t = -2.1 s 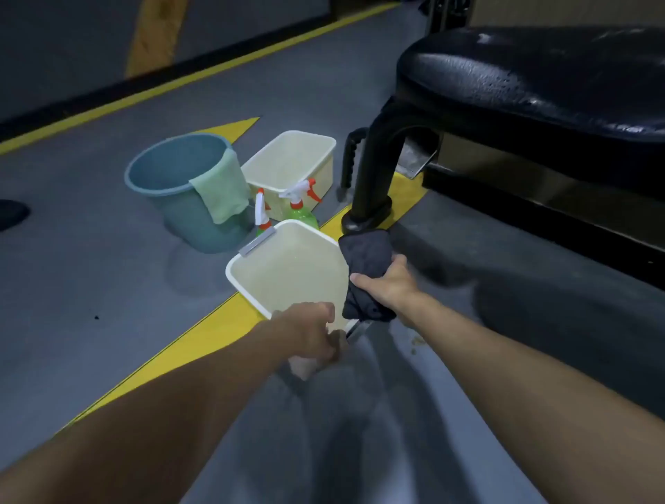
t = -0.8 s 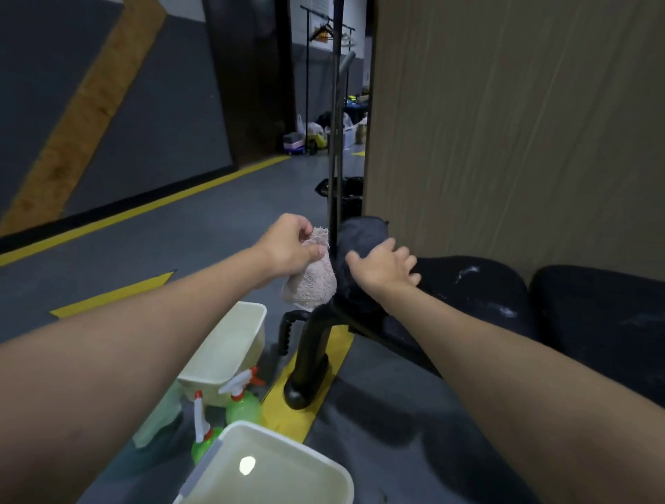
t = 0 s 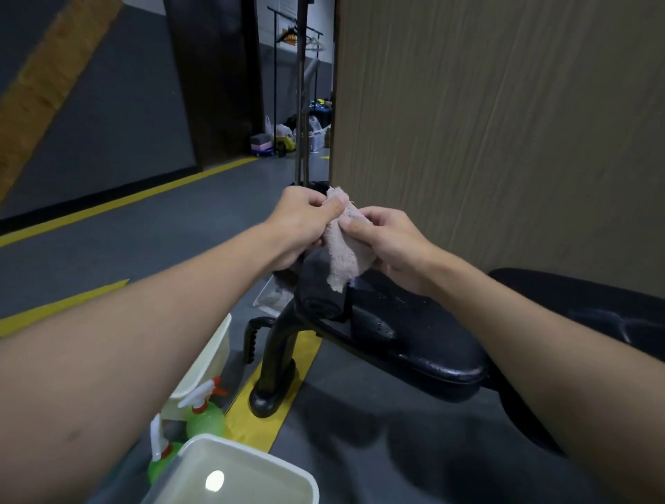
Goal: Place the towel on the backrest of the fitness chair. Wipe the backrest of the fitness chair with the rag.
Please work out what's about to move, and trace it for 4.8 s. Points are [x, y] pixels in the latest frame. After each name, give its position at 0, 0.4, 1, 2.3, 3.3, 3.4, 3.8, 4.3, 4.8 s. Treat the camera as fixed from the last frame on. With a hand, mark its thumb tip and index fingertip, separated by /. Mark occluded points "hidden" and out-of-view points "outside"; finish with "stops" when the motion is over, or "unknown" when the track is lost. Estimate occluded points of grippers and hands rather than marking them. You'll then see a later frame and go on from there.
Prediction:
small pinkish-white rag: [345, 245] [377, 264] [380, 295] [378, 267] [397, 270] [397, 275] [401, 317] [416, 267] [419, 323]
left hand: [347, 194]/[335, 221] [370, 247]/[355, 257] [349, 273]/[350, 253] [349, 273]/[347, 260] [364, 290]/[364, 279] [364, 291]/[363, 279] [366, 292]/[366, 279] [390, 310]/[379, 279] [391, 310]/[378, 279]
right hand: [340, 220]/[339, 225] [386, 229]/[391, 241] [367, 305]/[369, 277] [363, 262]/[367, 253] [384, 267]/[387, 259] [382, 278]/[387, 261] [391, 330]/[388, 300] [402, 264]/[405, 258] [411, 344]/[406, 308]

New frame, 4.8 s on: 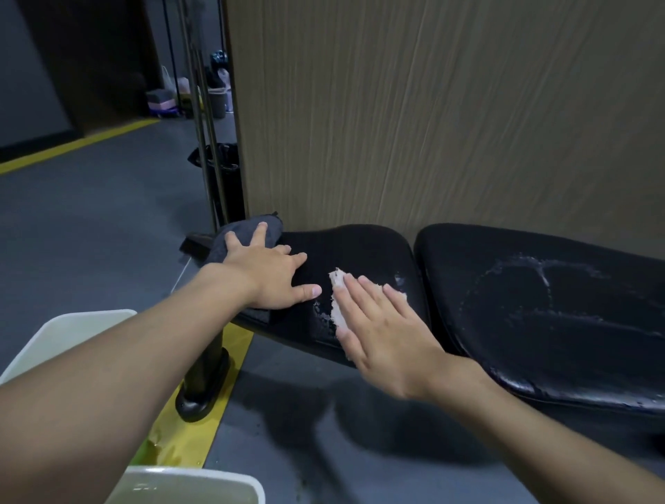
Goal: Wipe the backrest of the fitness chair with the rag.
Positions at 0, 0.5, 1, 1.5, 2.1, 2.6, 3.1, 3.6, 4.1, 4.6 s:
small pinkish-white rag: [354, 299] [365, 230] [382, 297] [377, 233] [314, 241] [336, 243] [378, 255] [299, 285] [299, 303] [377, 326]
left hand: [322, 287]/[305, 251] [320, 284]/[307, 249] [321, 286]/[304, 251] [280, 254]/[259, 229] [266, 250]/[261, 220] [271, 241]/[263, 221] [269, 231]/[264, 223] [269, 232]/[266, 224] [273, 235]/[264, 227] [274, 236]/[262, 226]
right hand: [347, 327]/[339, 283] [352, 232]/[357, 222] [367, 317]/[376, 276] [365, 236]/[374, 223] [304, 246]/[305, 225] [321, 247]/[330, 225] [368, 262]/[368, 237] [293, 303]/[293, 263] [270, 336]/[276, 283] [366, 365]/[384, 316]

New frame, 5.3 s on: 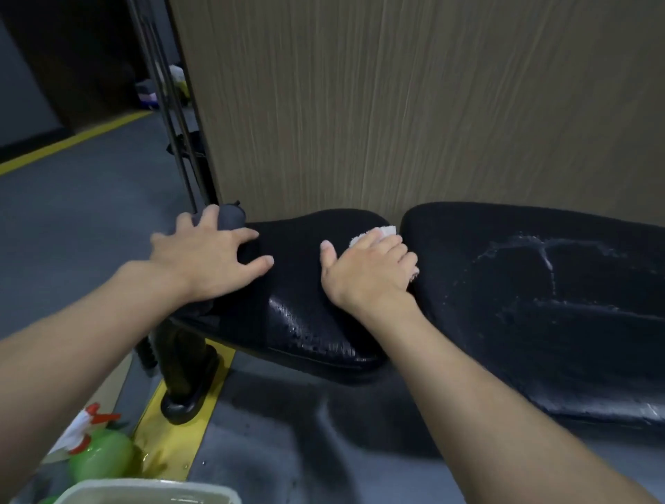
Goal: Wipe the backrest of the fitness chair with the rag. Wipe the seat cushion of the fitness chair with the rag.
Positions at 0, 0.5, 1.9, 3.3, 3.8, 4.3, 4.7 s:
small pinkish-white rag: [381, 243] [365, 216] [297, 205] [449, 251] [494, 321] [456, 212] [467, 233]
left hand: [273, 257]/[257, 230] [243, 242]/[203, 213] [277, 232]/[274, 205] [395, 257]/[398, 241] [414, 259]/[428, 248] [436, 264]/[422, 244] [437, 264]/[422, 245]
right hand: [330, 245]/[385, 231] [333, 233]/[362, 220] [326, 202]/[310, 205] [421, 264]/[415, 232] [480, 350]/[443, 295] [436, 218]/[433, 197] [443, 243]/[441, 215]

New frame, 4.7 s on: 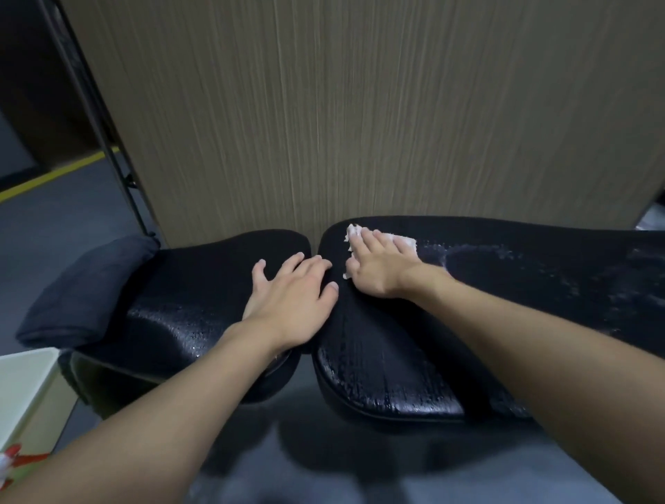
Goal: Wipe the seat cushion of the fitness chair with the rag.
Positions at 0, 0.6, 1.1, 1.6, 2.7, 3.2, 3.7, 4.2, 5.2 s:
small pinkish-white rag: [376, 246] [380, 310] [389, 222] [411, 328] [427, 227] [468, 353] [445, 259] [443, 226] [496, 304]
left hand: [333, 279]/[329, 260] [341, 289]/[344, 262] [345, 289]/[344, 261] [344, 290]/[343, 264] [378, 288]/[378, 257] [381, 290]/[378, 260] [409, 299]/[398, 264] [409, 298]/[399, 262] [449, 294]/[449, 267]
right hand: [351, 257]/[355, 231] [370, 321]/[365, 281] [378, 227]/[381, 213] [395, 349]/[391, 299] [410, 236]/[408, 214] [464, 371]/[438, 313] [435, 270]/[426, 242] [428, 235]/[423, 214] [478, 318]/[472, 278]

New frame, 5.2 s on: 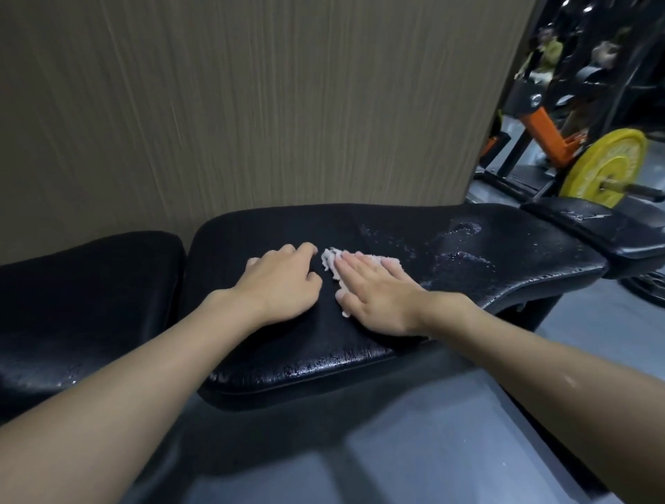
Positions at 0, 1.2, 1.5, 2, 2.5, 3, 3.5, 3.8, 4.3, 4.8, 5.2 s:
small pinkish-white rag: [353, 273] [376, 275] [392, 307] [367, 226] [370, 221] [433, 287] [384, 232] [374, 210] [426, 255] [429, 249] [399, 211]
left hand: [312, 271]/[314, 248] [349, 287]/[324, 259] [355, 285]/[339, 253] [367, 283]/[348, 251] [369, 279]/[348, 252] [371, 272]/[349, 255] [389, 263]/[360, 239] [395, 267]/[359, 242] [394, 267]/[358, 239] [410, 260]/[387, 245] [430, 269]/[390, 241]
right hand: [339, 288]/[335, 254] [367, 290]/[357, 258] [395, 317]/[374, 282] [362, 234]/[356, 214] [363, 229]/[355, 212] [442, 304]/[404, 270] [381, 241]/[366, 220] [368, 215]/[358, 200] [430, 266]/[402, 242] [430, 254]/[408, 233] [397, 211]/[387, 200]

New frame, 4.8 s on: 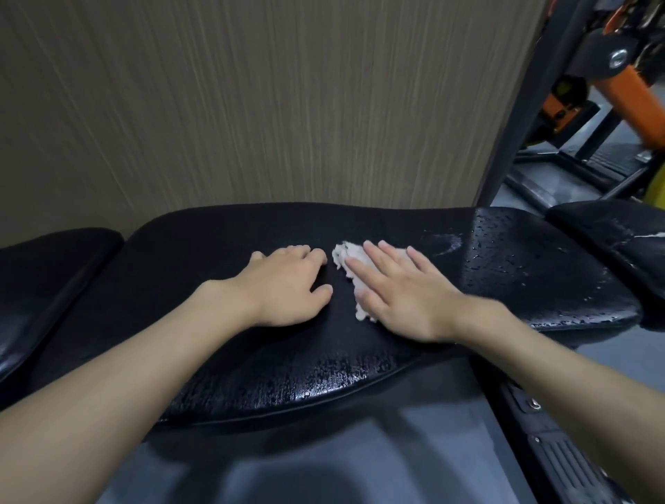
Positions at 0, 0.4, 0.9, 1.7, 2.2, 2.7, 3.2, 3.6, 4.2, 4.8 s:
small pinkish-white rag: [366, 272] [369, 214] [392, 282] [394, 215] [418, 271] [424, 247] [433, 239] [476, 284] [453, 220] [519, 271]
left hand: [333, 286]/[322, 262] [352, 301]/[330, 256] [358, 299]/[332, 254] [382, 304]/[359, 251] [385, 302]/[360, 249] [421, 298]/[395, 252] [424, 307]/[399, 247] [450, 305]/[425, 252] [459, 311]/[430, 247] [499, 318]/[470, 253]
right hand: [358, 281]/[349, 249] [361, 215]/[359, 200] [384, 295]/[374, 260] [384, 216]/[383, 201] [414, 281]/[402, 247] [419, 252]/[410, 226] [429, 246]/[420, 222] [484, 300]/[453, 260] [448, 222]/[441, 205] [521, 278]/[500, 245]

